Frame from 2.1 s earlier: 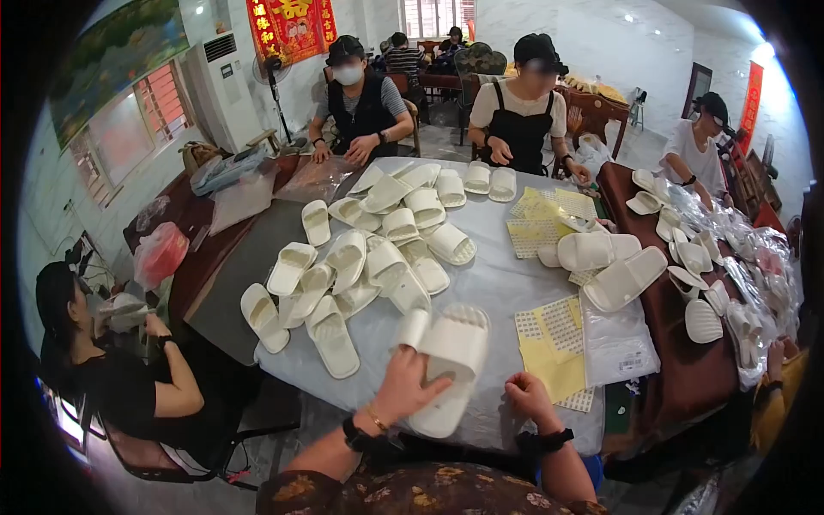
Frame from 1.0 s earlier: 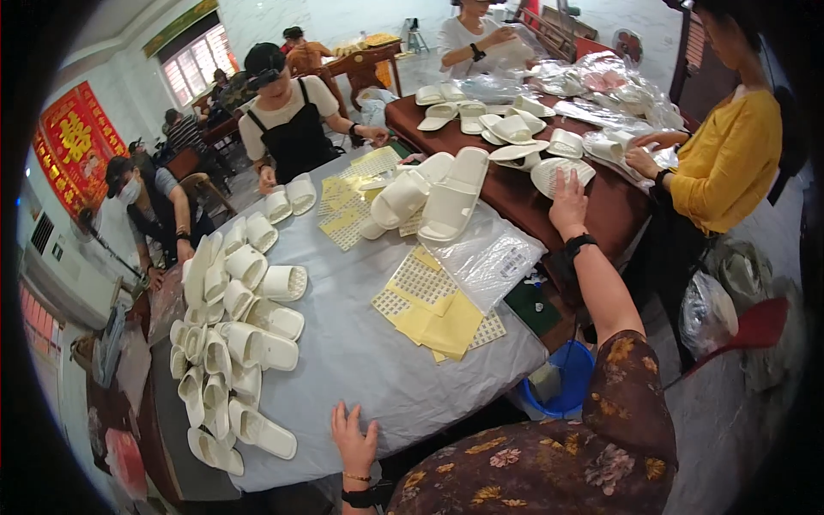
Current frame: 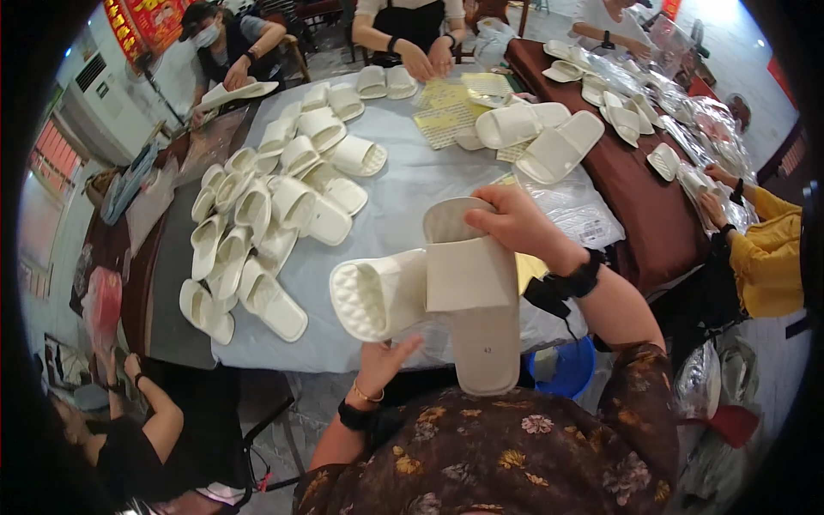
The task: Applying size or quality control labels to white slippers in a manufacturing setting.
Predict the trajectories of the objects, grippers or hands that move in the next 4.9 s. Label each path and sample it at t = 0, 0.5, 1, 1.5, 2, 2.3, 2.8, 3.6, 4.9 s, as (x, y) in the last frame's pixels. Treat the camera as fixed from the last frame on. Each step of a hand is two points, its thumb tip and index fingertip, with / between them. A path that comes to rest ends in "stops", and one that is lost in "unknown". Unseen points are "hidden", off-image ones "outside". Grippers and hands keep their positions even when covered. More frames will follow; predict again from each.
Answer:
white slipper: (474, 294) (416, 262) (413, 227) (435, 273) (430, 278) stops
white slipper: (393, 296) (370, 265) (383, 268) (383, 303) (377, 295) stops
blank yellow backing sheets: (529, 270) (529, 270) (529, 270) (529, 270) (529, 270) (529, 270) (504, 256) stops
left hand: (426, 345)/(406, 306) (367, 302)/(351, 288) (391, 298)/(354, 273) (366, 309)/(358, 273) (399, 312)/(389, 282) (454, 329)/(456, 301) (451, 336)/(453, 308) unknown
right hand: (466, 214)/(466, 209) (427, 249)/(442, 220) (451, 243)/(451, 239) (468, 293)/(467, 286) (463, 308)/(474, 284) (496, 295)/(498, 283) (516, 270)/(520, 250) (499, 238)/(512, 199) (516, 203)/(516, 199)

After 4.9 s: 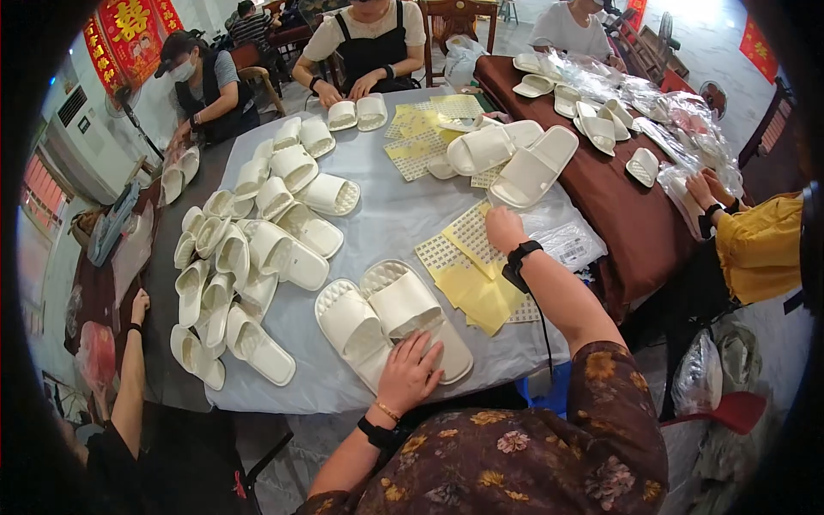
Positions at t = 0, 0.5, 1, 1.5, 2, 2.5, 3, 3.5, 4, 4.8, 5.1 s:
plastic packet with barcode: (561, 236) (559, 230) (563, 230) (548, 229) (543, 221) (549, 232) stops
blank yellow backing sheets: (479, 294) (479, 294) (479, 294) (479, 294) (479, 294) (478, 294) (526, 297) (510, 296) (484, 285) (464, 264) (461, 266)
right hand: (494, 228)/(494, 224) (483, 203)/(481, 198) (515, 231)/(511, 201) (561, 247)/(558, 243) (565, 224)/(578, 225) (509, 291)/(522, 260) (549, 256)/(553, 247) (533, 258)/(536, 236) (522, 263)/(521, 254) (511, 259)/(505, 255) (505, 264)/(499, 258)

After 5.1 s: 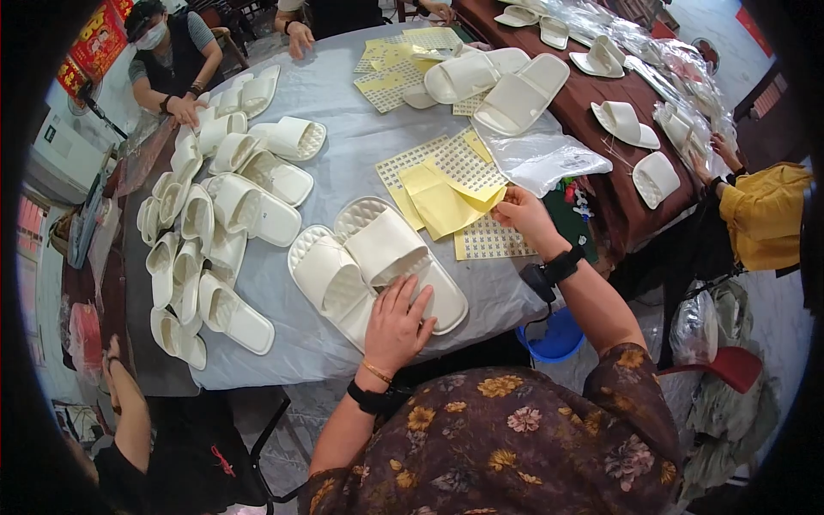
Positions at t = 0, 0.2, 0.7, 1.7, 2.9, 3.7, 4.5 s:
small yellow sticker strip: (476, 144) (476, 144) (476, 144) (476, 144) (476, 142) (481, 176) (481, 178)
right hand: (496, 197)/(488, 191) (485, 210)/(483, 211) (437, 224)/(433, 220) (509, 192)/(504, 174) (488, 156)/(492, 154) (495, 207)/(495, 202) (517, 260)/(507, 232)

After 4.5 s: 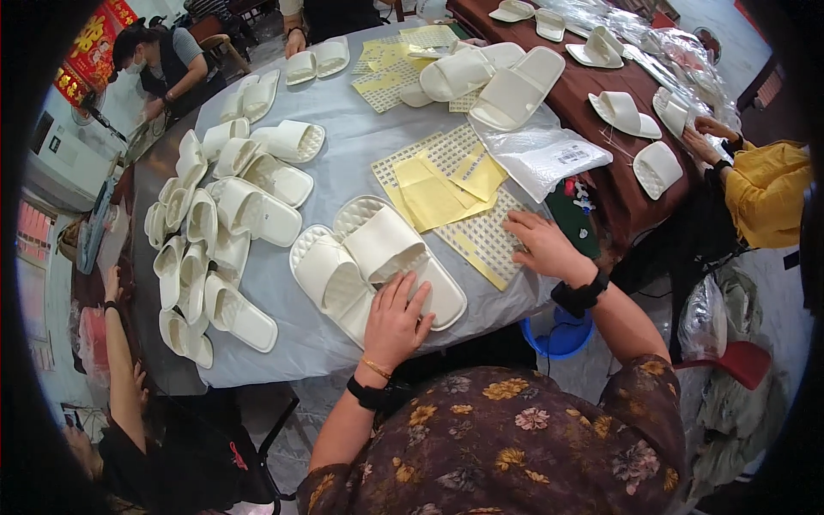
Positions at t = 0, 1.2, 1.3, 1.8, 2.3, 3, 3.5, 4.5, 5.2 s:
yellow sticker sheet: (492, 239) (514, 232) stops
right hand: (518, 256)/(507, 227) (469, 231)/(460, 210) (467, 237)/(457, 213) (486, 233)/(476, 209) (482, 227)/(469, 203) (685, 164)/(692, 162) (723, 149)/(715, 152) (699, 144)/(690, 147) (705, 146)/(694, 149)

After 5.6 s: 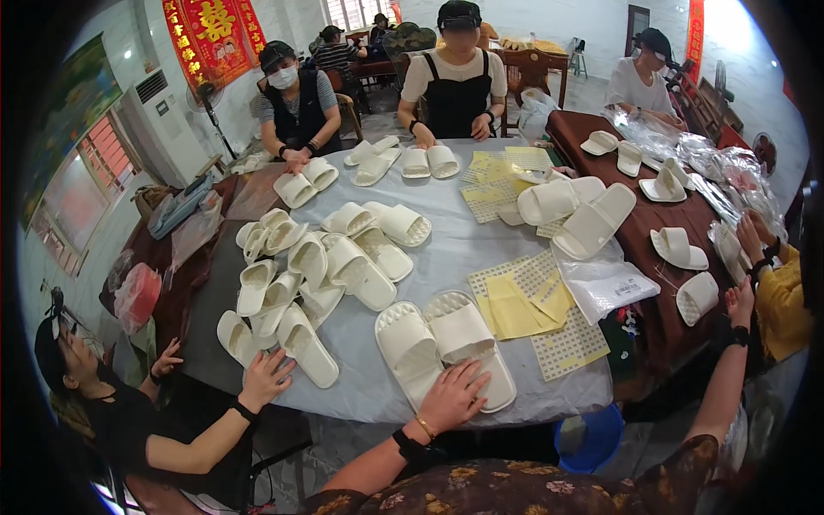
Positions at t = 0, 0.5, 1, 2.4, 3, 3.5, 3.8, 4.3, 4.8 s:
stack of clear plastic bags: hidden (735, 249) (735, 249) (683, 260) (656, 319) (616, 308) (580, 272) (289, 205) (128, 284)
left hand: (484, 398)/(489, 372) (473, 400)/(479, 376) (469, 398)/(475, 373) (471, 388)/(477, 353) (617, 396)/(637, 352) (630, 376)/(623, 324) (531, 332)/(527, 296) (193, 254)/(193, 244) (143, 320)/(138, 306)
right hand: (746, 271)/(738, 277) (743, 275)/(734, 282) (746, 283)/(736, 291) (765, 308)/(746, 276) (705, 361)/(695, 347) (634, 354)/(627, 336) (567, 336)/(527, 310) (380, 339)/(356, 308) (508, 309)/(500, 306)

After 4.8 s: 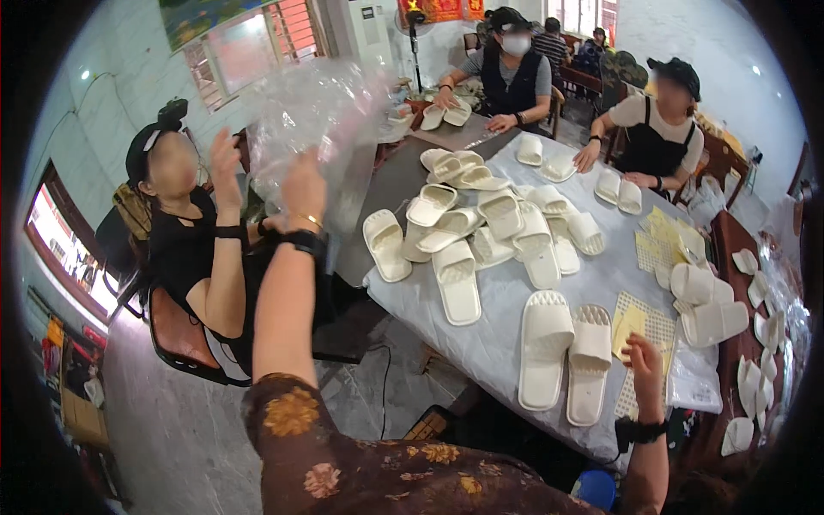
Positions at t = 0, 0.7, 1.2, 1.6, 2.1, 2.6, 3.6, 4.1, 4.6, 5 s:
stack of clear plastic bags: (319, 129) (371, 213) (449, 187) stops
left hand: (310, 168)/(311, 154) (386, 259)/(380, 244) (392, 302)/(374, 276) (450, 356)/(450, 330) (535, 389)/(547, 365) (554, 369)/(551, 333) (557, 354)/(539, 335) (560, 351)/(543, 335) (562, 356)/(546, 337) (561, 381)/(561, 353)
right hand: (633, 348)/(628, 342) (669, 408)/(666, 402) unknown

